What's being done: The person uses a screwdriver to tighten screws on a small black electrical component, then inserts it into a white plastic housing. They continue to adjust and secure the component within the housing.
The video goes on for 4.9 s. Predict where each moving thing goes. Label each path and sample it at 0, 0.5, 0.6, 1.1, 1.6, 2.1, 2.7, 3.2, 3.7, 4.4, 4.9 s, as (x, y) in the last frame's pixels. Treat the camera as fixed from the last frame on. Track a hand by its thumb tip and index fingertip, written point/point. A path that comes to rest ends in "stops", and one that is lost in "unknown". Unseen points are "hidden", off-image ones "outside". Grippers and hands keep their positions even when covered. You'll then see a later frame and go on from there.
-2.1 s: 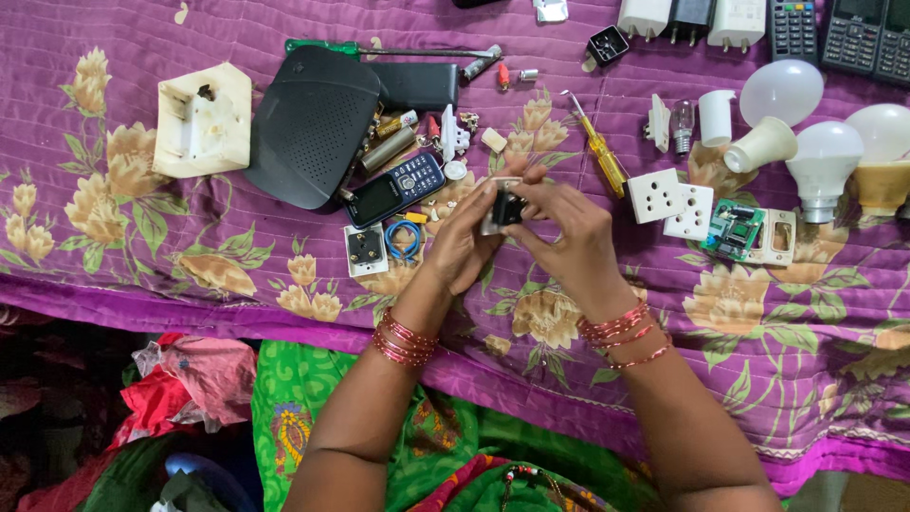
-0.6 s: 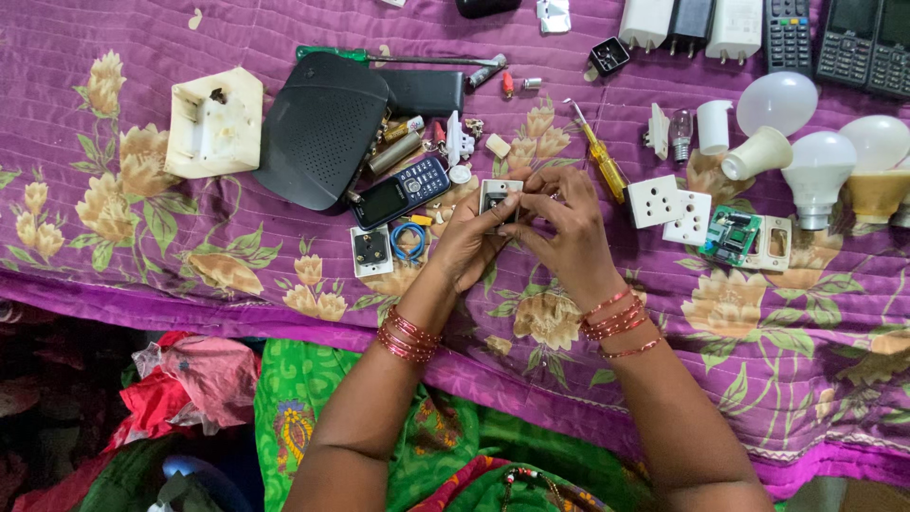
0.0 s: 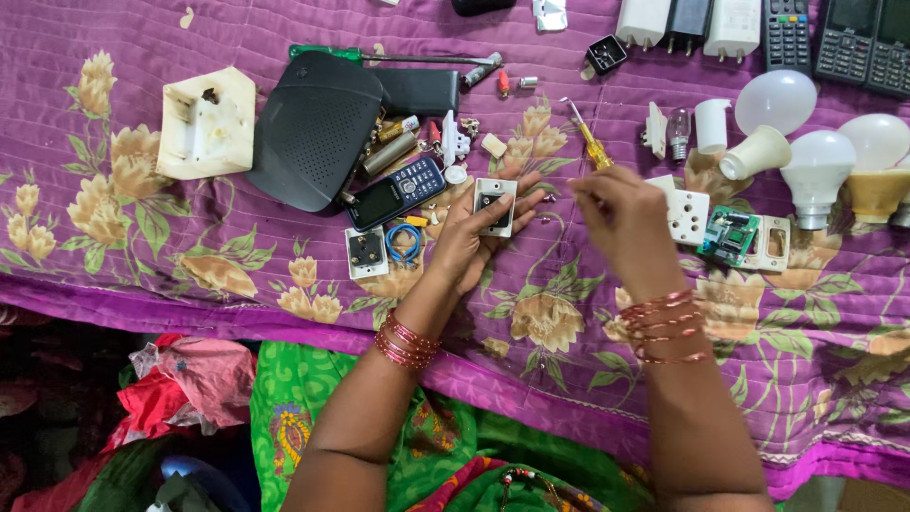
small metal screw: (549, 198) (553, 198) (554, 200) (539, 207) (549, 204) (549, 204) (549, 204) (549, 190) (585, 191) (586, 190) (565, 204)
right hand: (571, 188)/(568, 178) (552, 190)/(553, 184) (552, 188)/(549, 183) (540, 205)/(537, 196) (564, 183)/(564, 172) (558, 215)/(559, 209) (560, 199)/(559, 196) (544, 191)/(538, 187) (601, 179)/(580, 164) (594, 189)/(586, 134) (581, 189)/(573, 166)

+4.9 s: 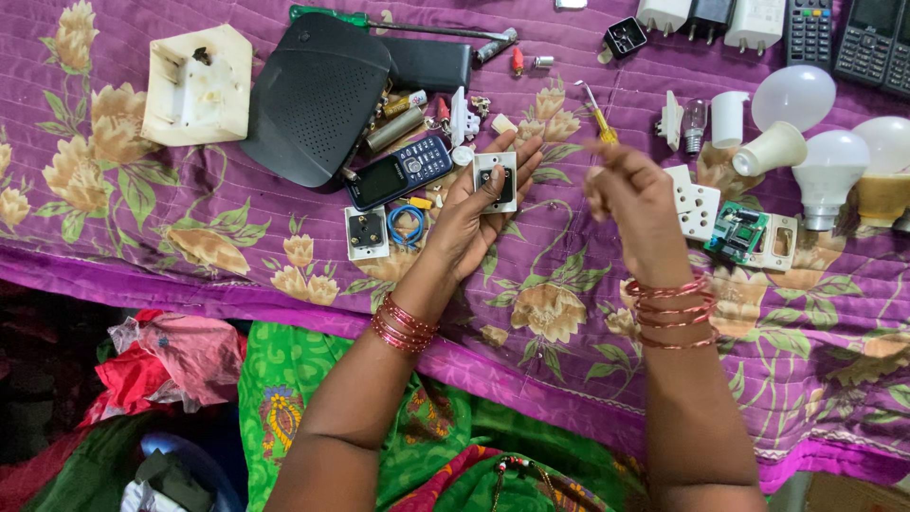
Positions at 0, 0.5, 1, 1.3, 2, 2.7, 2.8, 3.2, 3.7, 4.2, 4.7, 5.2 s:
white socket with black back: (495, 182) (494, 182) (493, 185) (493, 183) (511, 193) (515, 195) stops
small metal screw: (572, 187) (550, 201) (551, 204) (544, 194) (532, 195) (533, 196) (534, 197) hidden hidden hidden hidden hidden
left hand: (499, 168)/(513, 134) (500, 171)/(513, 134) (501, 172)/(513, 135) (499, 169)/(513, 134) (516, 181)/(534, 142) (525, 186)/(541, 145) (527, 188)/(540, 145) (531, 192)/(539, 144) (537, 198)/(544, 146) (526, 185)/(541, 150) stops
right hand: (588, 171)/(580, 146) (544, 199)/(542, 193) (553, 205)/(549, 199) (545, 190)/(545, 175) (527, 186)/(529, 173) (524, 184)/(525, 170) (528, 183)/(528, 171) (533, 189)/(535, 178) (531, 188)/(537, 180) (545, 198)/(548, 179) (548, 200)/(549, 184) (550, 201)/(546, 186)

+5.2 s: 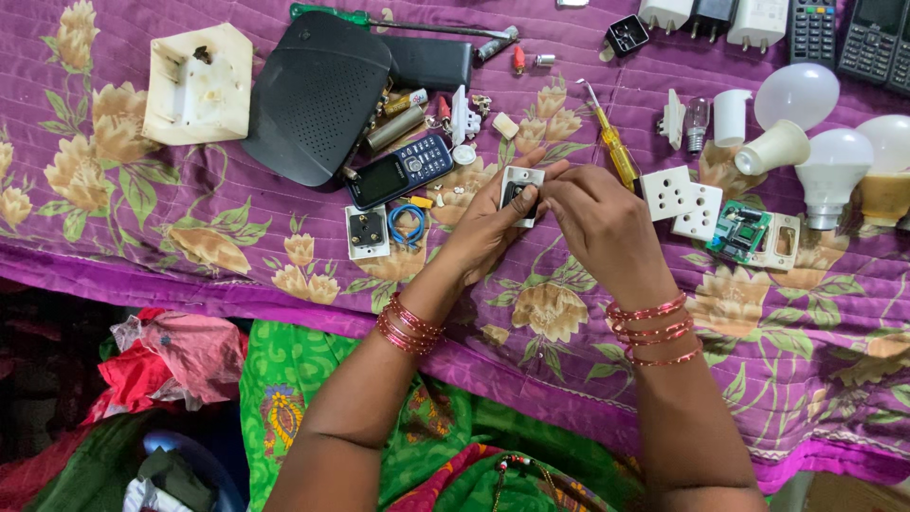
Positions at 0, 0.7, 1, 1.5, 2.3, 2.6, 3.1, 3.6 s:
left hand: (533, 186)/(544, 148) (540, 199)/(545, 148) (528, 220)/(547, 147) (528, 219)/(545, 144) (529, 218)/(542, 143) (529, 217)/(542, 143) (532, 217)/(543, 143) (536, 212)/(527, 129)

